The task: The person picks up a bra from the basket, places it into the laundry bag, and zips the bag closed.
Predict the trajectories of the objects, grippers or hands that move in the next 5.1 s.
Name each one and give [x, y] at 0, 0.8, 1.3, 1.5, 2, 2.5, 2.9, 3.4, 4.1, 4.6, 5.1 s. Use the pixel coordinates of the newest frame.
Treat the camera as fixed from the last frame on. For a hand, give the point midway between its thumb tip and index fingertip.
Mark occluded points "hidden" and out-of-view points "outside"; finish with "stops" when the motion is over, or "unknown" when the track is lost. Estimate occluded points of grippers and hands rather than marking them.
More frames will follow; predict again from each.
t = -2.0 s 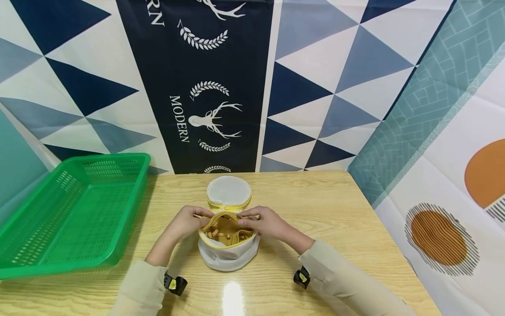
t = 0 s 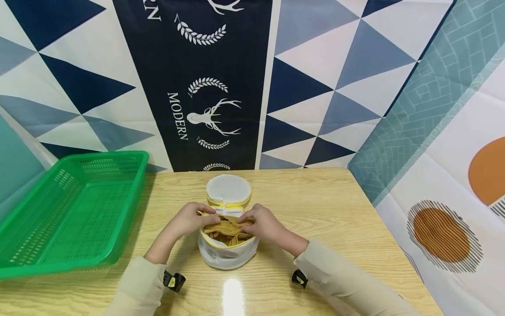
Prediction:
left hand: [226, 217] [222, 223] [225, 219] [230, 221] [231, 226] [236, 227] [234, 227] [238, 223] [239, 224] [222, 216] [221, 221]

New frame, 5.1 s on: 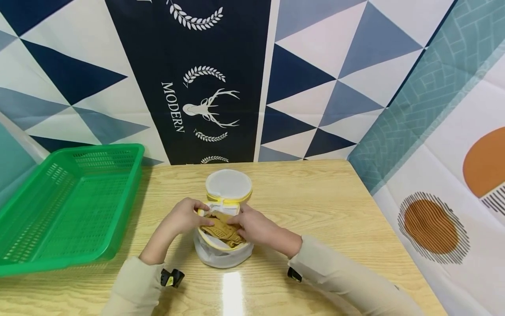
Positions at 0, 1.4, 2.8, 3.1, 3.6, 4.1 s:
left hand: [219, 216] [217, 226] [217, 230] [217, 230] [221, 221] [218, 228]
right hand: [239, 228] [237, 230] [235, 232] [237, 236] [237, 237] [244, 215]

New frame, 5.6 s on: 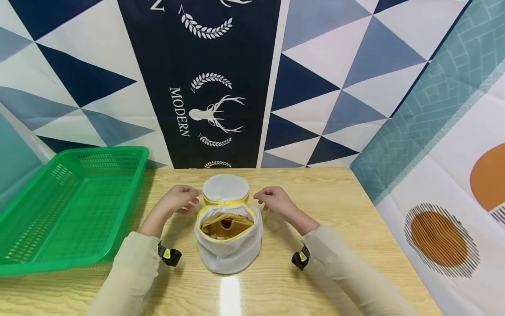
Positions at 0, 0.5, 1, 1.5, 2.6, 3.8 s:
right hand: [264, 196] [263, 192] [262, 190] [260, 193] [256, 190] [256, 184]

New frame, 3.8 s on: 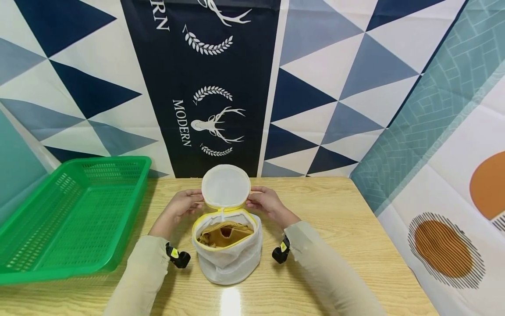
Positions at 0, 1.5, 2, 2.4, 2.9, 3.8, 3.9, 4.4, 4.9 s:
left hand: [211, 194] [208, 192] [207, 195] [206, 198] [206, 200] [203, 206] [204, 206] [203, 209] [205, 211]
right hand: [256, 192] [258, 190] [259, 191] [259, 193] [260, 196] [262, 204] [262, 206] [262, 210] [263, 210]

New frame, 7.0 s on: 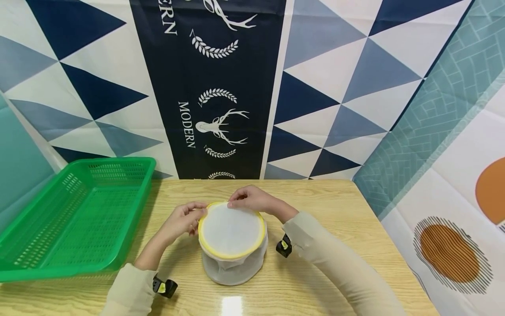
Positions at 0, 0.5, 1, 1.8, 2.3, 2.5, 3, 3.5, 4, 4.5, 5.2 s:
left hand: [215, 209] [216, 213] [230, 198] [237, 199] [232, 202] [231, 201] [224, 200] [226, 197] [225, 198] [224, 203] [219, 206]

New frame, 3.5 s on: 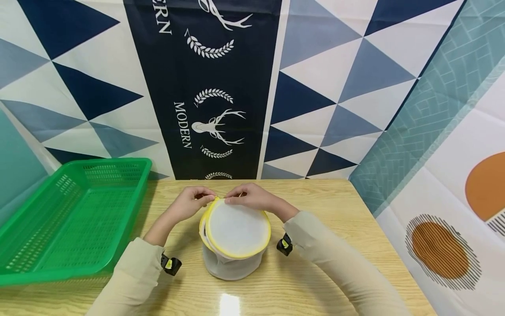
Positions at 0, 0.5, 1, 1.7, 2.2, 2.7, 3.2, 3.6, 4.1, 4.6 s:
left hand: [223, 197] [222, 198] [221, 203] [216, 206] stops
right hand: [233, 200] [230, 201] [231, 203] [235, 202] [234, 203] [235, 202] [225, 202] [224, 207] [227, 206] [227, 204]

